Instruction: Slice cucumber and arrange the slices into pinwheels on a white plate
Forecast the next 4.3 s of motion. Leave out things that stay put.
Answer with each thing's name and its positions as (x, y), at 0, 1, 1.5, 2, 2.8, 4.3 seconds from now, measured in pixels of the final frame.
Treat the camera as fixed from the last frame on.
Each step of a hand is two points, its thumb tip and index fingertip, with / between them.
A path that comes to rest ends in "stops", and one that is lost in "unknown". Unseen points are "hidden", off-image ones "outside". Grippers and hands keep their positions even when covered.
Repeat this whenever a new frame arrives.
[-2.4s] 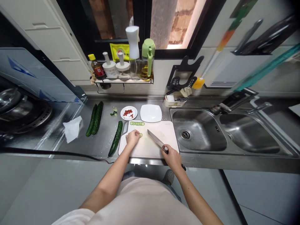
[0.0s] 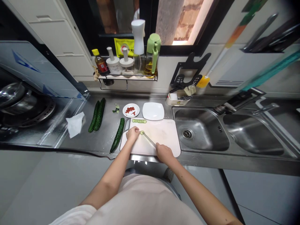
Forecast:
kitchen knife: (152, 142) (152, 143) (152, 141) (153, 139) (153, 139) (159, 142)
right hand: (160, 148)/(158, 148) (160, 149)/(158, 148) (159, 148)/(156, 146) (160, 144)/(157, 144) (161, 143)/(158, 143) (163, 147)/(164, 148)

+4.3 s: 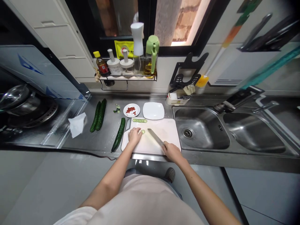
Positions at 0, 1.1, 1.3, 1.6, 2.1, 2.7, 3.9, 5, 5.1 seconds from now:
kitchen knife: (159, 141) (165, 138) (165, 138) (165, 138) (164, 137) (164, 138) (164, 138) (156, 144) (155, 144)
cucumber slice: (143, 131) (135, 125) (135, 124) (135, 124) (134, 125) hidden (134, 125) stops
cucumber slice: (145, 121) (145, 121) (145, 121) (145, 121) (145, 121) (145, 121) (144, 133) stops
left hand: (141, 131)/(141, 129) (133, 124)/(133, 123) (132, 124)/(133, 123) (133, 125)/(133, 123) (136, 124)/(135, 123) (145, 121)/(144, 119) (142, 133)/(142, 131) stops

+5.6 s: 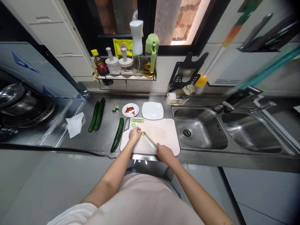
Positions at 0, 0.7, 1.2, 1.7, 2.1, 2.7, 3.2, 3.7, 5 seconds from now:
kitchen knife: (154, 144) (153, 143) (153, 143) (154, 140) (154, 140) (154, 139) (154, 139) (154, 141) (164, 136)
right hand: (159, 149)/(158, 149) (159, 149)/(157, 147) (160, 148)/(157, 148) (161, 145)/(158, 144) (161, 144)/(159, 144) (161, 144)/(158, 143) (161, 144)/(158, 144) (161, 146)/(158, 146) (168, 144)/(168, 143)

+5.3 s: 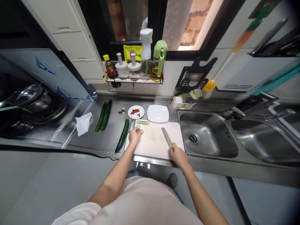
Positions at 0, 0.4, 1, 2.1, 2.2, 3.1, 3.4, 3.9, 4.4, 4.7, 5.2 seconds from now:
kitchen knife: (168, 139) (168, 140) (168, 140) (168, 140) (168, 140) (162, 144) (160, 147) (159, 147) (159, 147) stops
cucumber slice: (147, 123) (147, 123) (147, 123) (147, 123) (147, 123) (148, 135) stops
left hand: (140, 132)/(140, 130) (136, 129)/(137, 127) (136, 128)/(137, 127) (146, 124)/(147, 122) (146, 124)/(147, 122) (145, 135)/(146, 133) stops
right hand: (172, 148)/(172, 147) (172, 149)/(171, 147) (172, 149)/(171, 147) (172, 149)/(171, 148) (172, 149)/(171, 148) (167, 151)/(167, 151) (164, 154)/(164, 154) (165, 154)/(164, 154) (165, 154)/(163, 153) (165, 153)/(163, 152) (164, 152)/(161, 150)

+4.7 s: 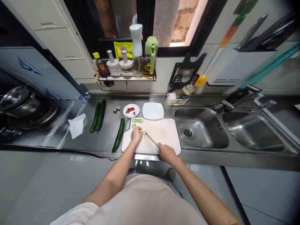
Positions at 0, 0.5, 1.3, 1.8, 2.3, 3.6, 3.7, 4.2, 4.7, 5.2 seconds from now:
kitchen knife: (155, 142) (154, 141) (154, 141) (154, 140) (155, 140) (158, 141) (161, 139) (167, 136) (164, 135) (164, 134)
cucumber slice: (144, 133) (145, 133) (145, 132) (145, 132) (144, 133) (145, 133) (145, 133) (145, 133) (136, 129) (135, 128)
left hand: (141, 132)/(141, 130) (141, 132)/(142, 130) (141, 132)/(142, 130) (141, 132)/(142, 130) (141, 132)/(142, 130) (143, 133)/(142, 130) (144, 133)/(143, 130) (144, 133)/(144, 132) (135, 129)/(135, 128) (132, 129)/(133, 127)
right hand: (161, 149)/(159, 148) (160, 148)/(158, 146) (160, 148)/(158, 146) (162, 145)/(159, 144) (162, 147)/(160, 145) (163, 147)/(163, 146) (165, 146)/(165, 145) (171, 144)/(169, 142) (168, 144)/(167, 142) (168, 144)/(167, 142)

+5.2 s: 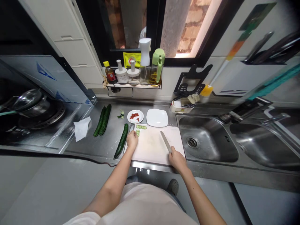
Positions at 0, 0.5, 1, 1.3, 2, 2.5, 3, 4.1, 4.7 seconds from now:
kitchen knife: (167, 143) (167, 143) (167, 144) (167, 144) (167, 145) (168, 145) (163, 154) (159, 153) (158, 153)
cucumber slice: (145, 128) (145, 128) (145, 127) (145, 128) (149, 141) stops
left hand: (135, 135)/(136, 133) (137, 132)/(138, 130) (144, 128)/(145, 127) (143, 129)/(145, 127) (146, 141)/(148, 139) (145, 141)/(145, 139) stops
right hand: (172, 154)/(170, 152) (172, 154)/(170, 151) (172, 154)/(170, 152) (172, 154)/(170, 151) (171, 154)/(170, 151) (172, 154)/(171, 152) (168, 162)/(169, 162) (166, 162)/(165, 161) (165, 160)/(162, 158)

